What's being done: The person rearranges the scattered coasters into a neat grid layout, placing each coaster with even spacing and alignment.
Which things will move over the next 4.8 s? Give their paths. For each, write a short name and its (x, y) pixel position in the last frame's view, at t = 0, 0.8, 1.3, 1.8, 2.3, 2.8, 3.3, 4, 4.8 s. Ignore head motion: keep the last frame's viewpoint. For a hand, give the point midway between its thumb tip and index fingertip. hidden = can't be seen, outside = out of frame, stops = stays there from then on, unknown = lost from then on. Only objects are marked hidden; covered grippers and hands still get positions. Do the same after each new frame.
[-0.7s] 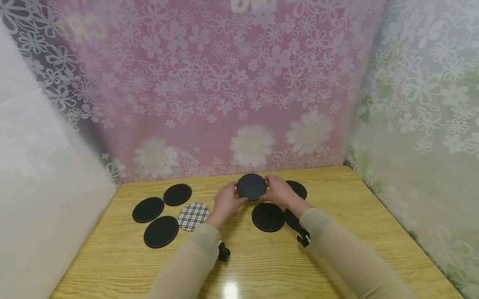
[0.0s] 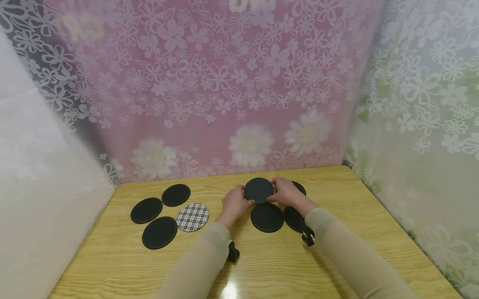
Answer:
left hand: (254, 194) (257, 192) (259, 193) (258, 193) (259, 194) (259, 194) (260, 193) (239, 194) (213, 203)
right hand: (273, 191) (277, 190) (278, 191) (278, 191) (279, 192) (280, 193) (279, 190) (258, 191) (233, 201)

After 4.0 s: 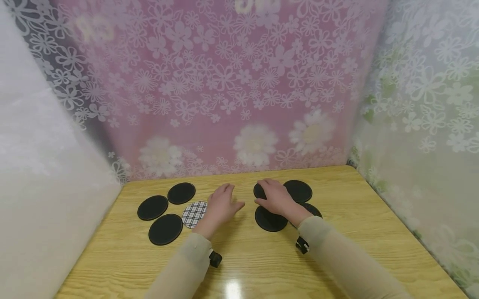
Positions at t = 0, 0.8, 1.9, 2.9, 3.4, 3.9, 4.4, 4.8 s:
left hand: (244, 193) (218, 201) (203, 212) (197, 219) (194, 221) (194, 221) (196, 217) (198, 215)
right hand: (262, 190) (238, 200) (221, 208) (214, 214) (213, 215) (213, 215) (214, 212) (217, 210)

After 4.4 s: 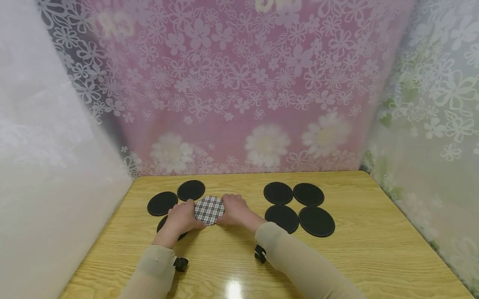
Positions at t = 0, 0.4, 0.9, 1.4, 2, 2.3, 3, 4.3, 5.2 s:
round plaid coaster: (209, 210) (211, 209) (222, 205) (236, 201) (245, 205) (246, 208) (248, 214) stops
left hand: (205, 216) (208, 214) (218, 210) (233, 205) (241, 208) (242, 211) (244, 217) (245, 217) (235, 208)
right hand: (224, 212) (227, 209) (236, 206) (250, 202) (260, 206) (263, 210) (266, 216) (266, 216) (258, 202)

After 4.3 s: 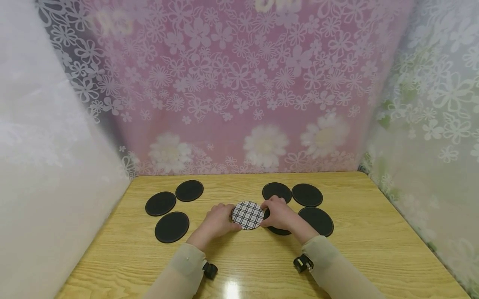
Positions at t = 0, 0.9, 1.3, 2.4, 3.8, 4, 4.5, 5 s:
round black coaster: (189, 190) (189, 190) (189, 190) (189, 190) (194, 190) (195, 190) (205, 192) (208, 195)
left hand: (244, 218) (234, 209) (219, 200) (193, 192) (196, 194) (196, 195) (203, 198) (205, 204)
right hand: (265, 217) (257, 203) (244, 198) (221, 199) (222, 202) (222, 202) (224, 198) (225, 199)

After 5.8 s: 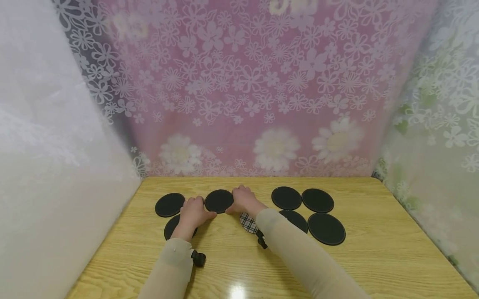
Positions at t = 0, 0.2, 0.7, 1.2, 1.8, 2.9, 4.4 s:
round black coaster: (219, 201) (218, 202) (218, 200) (221, 196) (237, 191) (256, 191) (257, 193)
left hand: (215, 208) (215, 207) (215, 205) (218, 201) (234, 196) (252, 194) (254, 194)
right hand: (234, 203) (234, 204) (234, 203) (237, 199) (252, 194) (270, 193) (272, 195)

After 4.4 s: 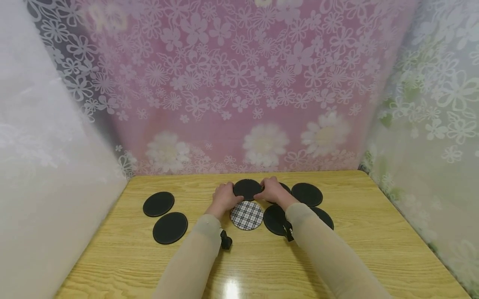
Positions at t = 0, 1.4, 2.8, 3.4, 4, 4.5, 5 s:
left hand: (244, 190) (243, 190) (195, 206) (177, 216) (172, 223) (172, 226) (170, 232)
right hand: (262, 191) (262, 189) (211, 209) (200, 215) (194, 220) (192, 222) (192, 224)

